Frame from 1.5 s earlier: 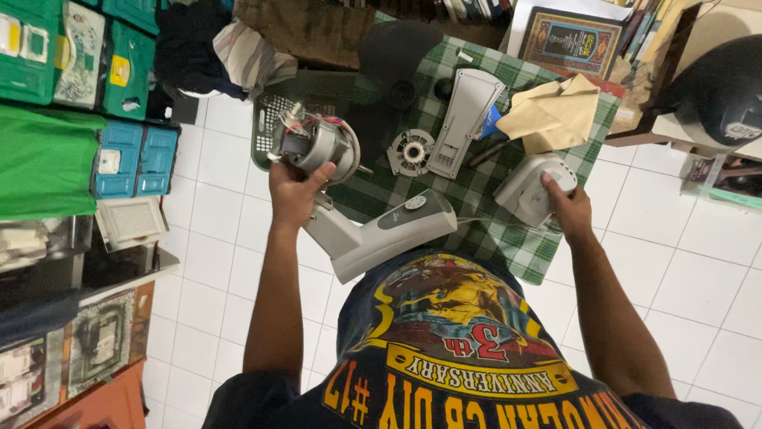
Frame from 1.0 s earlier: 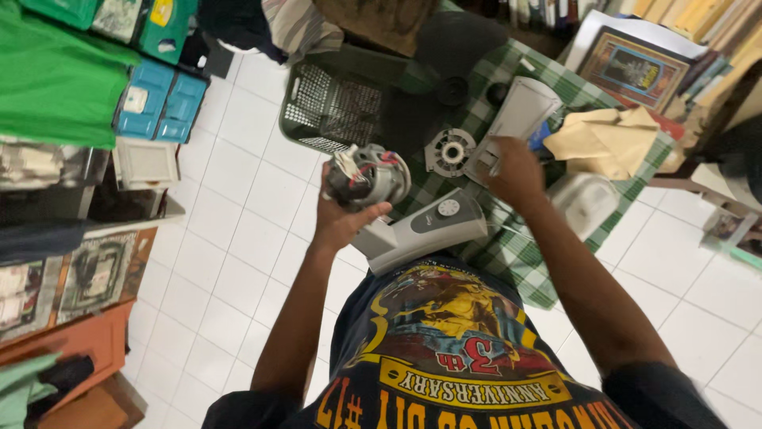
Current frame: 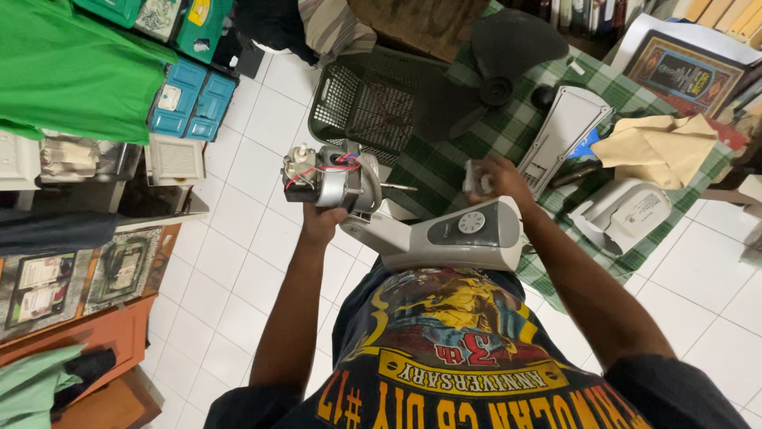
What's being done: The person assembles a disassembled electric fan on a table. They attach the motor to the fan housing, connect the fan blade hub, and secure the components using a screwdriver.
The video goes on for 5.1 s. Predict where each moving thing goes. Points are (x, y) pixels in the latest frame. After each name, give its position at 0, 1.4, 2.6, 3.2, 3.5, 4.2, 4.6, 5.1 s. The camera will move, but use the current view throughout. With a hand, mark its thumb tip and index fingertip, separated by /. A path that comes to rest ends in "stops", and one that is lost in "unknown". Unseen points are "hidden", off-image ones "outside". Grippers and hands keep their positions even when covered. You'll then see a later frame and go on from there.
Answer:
metal fan motor with wires: (333, 179) (451, 146) (466, 145) (442, 109) (459, 107) (509, 122) (486, 88) (428, 95)
gray fan stand with control dial: (446, 238) (518, 237) (540, 266) (522, 259) (522, 263) (511, 259) (504, 257) (520, 255)
round vented front motor cover: (479, 181) (705, 218) (661, 263) (635, 242) (625, 238) (565, 227) (560, 242) (597, 227)
left hand: (342, 213)/(332, 172) (450, 186)/(455, 147) (451, 187)/(478, 128) (423, 142)/(453, 101) (435, 135)/(477, 101) (491, 101)/(499, 82) (450, 48)/(484, 51) (364, 73)/(439, 62)
right hand: (472, 197)/(474, 164) (618, 234)/(665, 169) (583, 278)/(622, 181) (534, 260)/(579, 149) (522, 253)/(589, 139) (556, 235)/(572, 223) (556, 260)/(568, 252) (589, 250)/(601, 246)

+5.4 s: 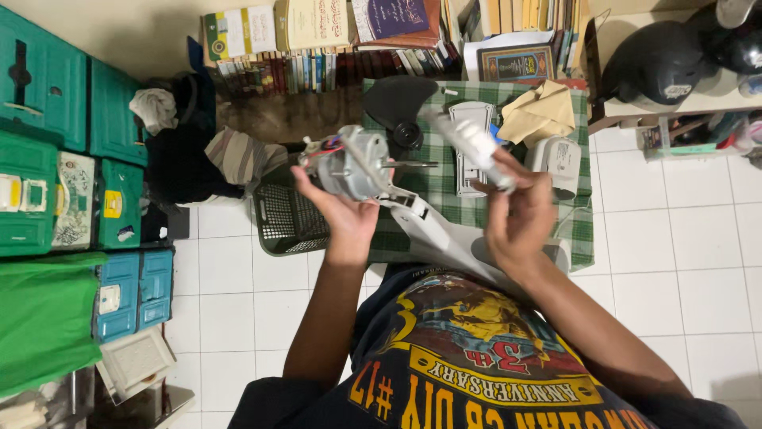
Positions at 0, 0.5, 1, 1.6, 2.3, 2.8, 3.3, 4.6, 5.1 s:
metal fan motor with wires: (349, 164) (371, 165) (385, 167) (392, 169) (398, 167) (403, 160) (417, 160) (397, 201) (404, 194)
gray fan stand with control dial: (470, 248) (471, 252) (482, 253) (484, 253) (483, 252) (483, 252) (476, 251) (497, 240) (487, 240)
round vented front motor cover: (474, 148) (465, 158) (480, 170) (467, 182) (470, 171) (474, 167) (491, 164) (468, 216) (458, 211)
left hand: (291, 173)/(343, 141) (325, 170)/(362, 146) (342, 173)/(380, 149) (348, 174)/(384, 151) (350, 169)/(388, 148) (364, 159)/(394, 143) (386, 166)/(391, 144) (350, 221)/(382, 164) (377, 207)/(413, 177)
right hand: (495, 185)/(501, 178) (457, 219)/(476, 188) (477, 203)/(504, 129) (482, 208)/(477, 118) (462, 219)/(475, 117) (487, 187)/(470, 133) (496, 211)/(491, 112) (453, 290)/(485, 152) (447, 289)/(475, 155)

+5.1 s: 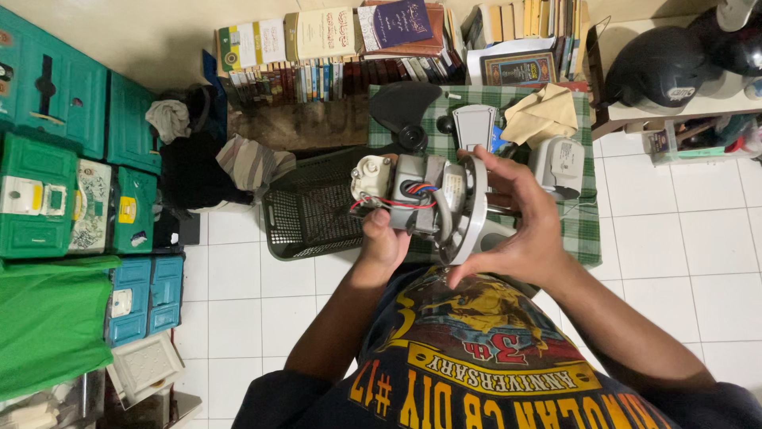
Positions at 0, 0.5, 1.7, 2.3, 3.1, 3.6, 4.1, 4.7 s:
metal fan motor with wires: (411, 194) (430, 189) (409, 207) (431, 205) (458, 168) (463, 162) (462, 164) (458, 169)
gray fan stand with control dial: (494, 238) hidden (476, 245) (492, 242) (494, 241) stops
round vented front motor cover: (466, 209) (490, 203) (441, 204) (466, 207) (483, 186) (484, 171) stops
left hand: (384, 207)/(420, 177) (465, 249)/(397, 145) (439, 232)/(419, 204) (446, 214)/(395, 190) (480, 177)/(421, 150) (473, 186)/(424, 136) (476, 182)/(427, 142) (461, 198)/(438, 144)
right hand: (455, 286)/(482, 153) (469, 268)/(507, 148) (450, 213)/(444, 196) (475, 213)/(469, 197) (488, 184)/(487, 172) (490, 177)/(487, 164) (493, 179)/(491, 167) (498, 176)/(493, 169)

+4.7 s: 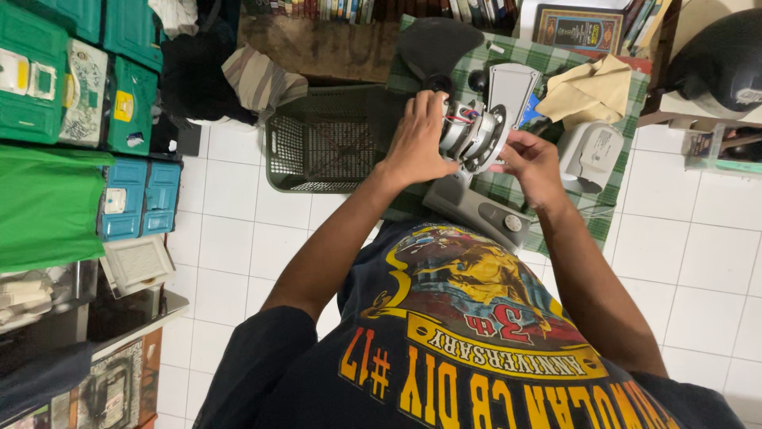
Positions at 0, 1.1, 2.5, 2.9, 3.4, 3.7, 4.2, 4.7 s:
metal fan motor with wires: (458, 127) (417, 127) (446, 192) (442, 192) (430, 184) (426, 184) (369, 168) (342, 167)
gray fan stand with control dial: (479, 210) (464, 208) (498, 225) (493, 225) (486, 225) (484, 227) (484, 221) (469, 215)
round vented front motor cover: (486, 139) (448, 138) (477, 202) (472, 200) (460, 191) (456, 189) (396, 178) (368, 174)
left hand: (454, 161)/(443, 93) (431, 156)/(399, 93) (444, 223)/(439, 164) (463, 222)/(434, 161) (445, 206)/(426, 157) (439, 206)/(424, 156) (376, 191)/(374, 151) (349, 183)/(343, 156)
right hand: (500, 147)/(497, 138) (456, 143)/(459, 132) (482, 210)/(482, 188) (478, 211)/(478, 187) (471, 201)/(468, 182) (466, 202)/(465, 180) (401, 190)/(411, 173) (405, 202)/(427, 172)

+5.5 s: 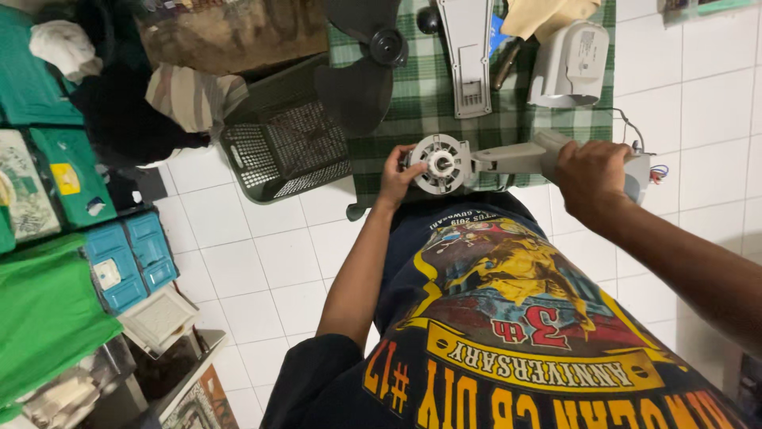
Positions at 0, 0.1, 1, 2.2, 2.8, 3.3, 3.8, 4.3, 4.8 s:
metal fan motor with wires: (417, 161) (417, 161) (427, 151) (440, 136) (442, 132) (439, 134) (441, 134) (443, 133) (441, 126)
gray fan stand with control dial: (560, 160) (559, 162) (565, 149) (582, 139) (591, 129) (591, 128) (576, 131) (593, 129) (589, 122)
round vented front motor cover: (439, 163) (442, 162) (452, 154) (465, 137) (468, 133) (465, 134) (467, 132) (468, 135) (465, 127)
long white plastic panel: (468, 54) (468, 54) (468, 54) (463, 74) (453, 95) stops
blue-handled paintbrush: (498, 35) (498, 35) (498, 35) (498, 35) (506, 1) outside outside outside outside
pale yellow cloth: (548, 14) (548, 14) (548, 14) (548, 14) (548, 14) (548, 14) (548, 14) outside outside
left hand: (424, 165)/(417, 149) (428, 164)/(421, 147) (434, 160)/(420, 142) (447, 144)/(437, 133) (449, 141)/(440, 130) (447, 142)/(438, 129) (448, 142)/(439, 131) (450, 142)/(441, 129) (448, 136)/(439, 124)
right hand: (576, 187)/(578, 144) (576, 198)/(584, 155) (472, 168)/(462, 117) (474, 85)/(491, 85) (508, 38)/outside outside outside outside outside

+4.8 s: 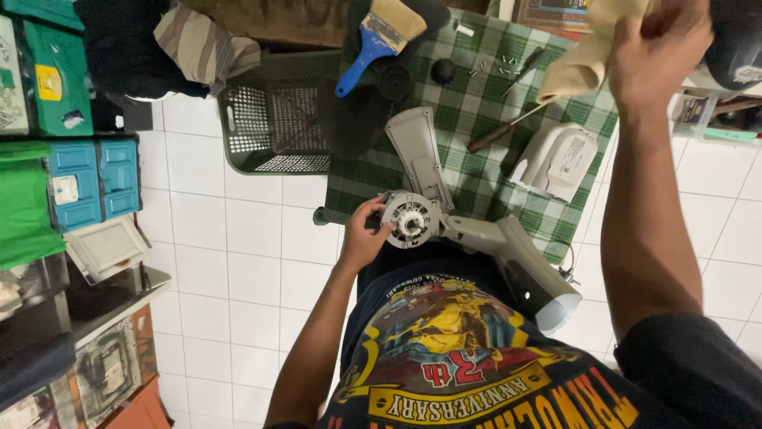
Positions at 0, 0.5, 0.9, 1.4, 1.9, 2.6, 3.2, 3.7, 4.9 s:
metal fan motor with wires: (388, 212) (390, 212) (395, 207) (396, 201) (394, 199) (393, 200) (395, 200) (399, 193) (400, 193)
gray fan stand with control dial: (512, 250) (515, 248) (520, 237) (524, 231) (525, 228) (526, 229) (521, 233) (528, 230) (531, 228)
round vented front motor cover: (410, 219) (413, 220) (417, 213) (416, 210) (416, 208) (417, 209) (415, 209) (420, 206) (420, 205)
pale yellow cloth: (589, 54) (404, 37) stops
small black-handled screwdriver: (525, 68) (525, 68) (542, 73) (569, 85) stops
small silver screw: hidden hidden hidden hidden hidden (482, 95) (443, 173) (497, 101) (509, 93)
left hand: (392, 224)/(387, 210) (395, 225)/(390, 210) (399, 219)/(394, 204) (399, 219)/(395, 202) (400, 217)/(395, 200) (398, 219)/(394, 200) (398, 218)/(395, 198) (401, 215)/(398, 195) (403, 217)/(399, 193)
right hand: (635, 33)/(649, 23) (464, 58)/(456, 55) (547, 84)/(550, 80) (493, 79)/(499, 71) (492, 77)/(499, 73) (492, 97)/(485, 93) (450, 174)/(442, 169) (510, 94)/(508, 89) (518, 93)/(516, 89)

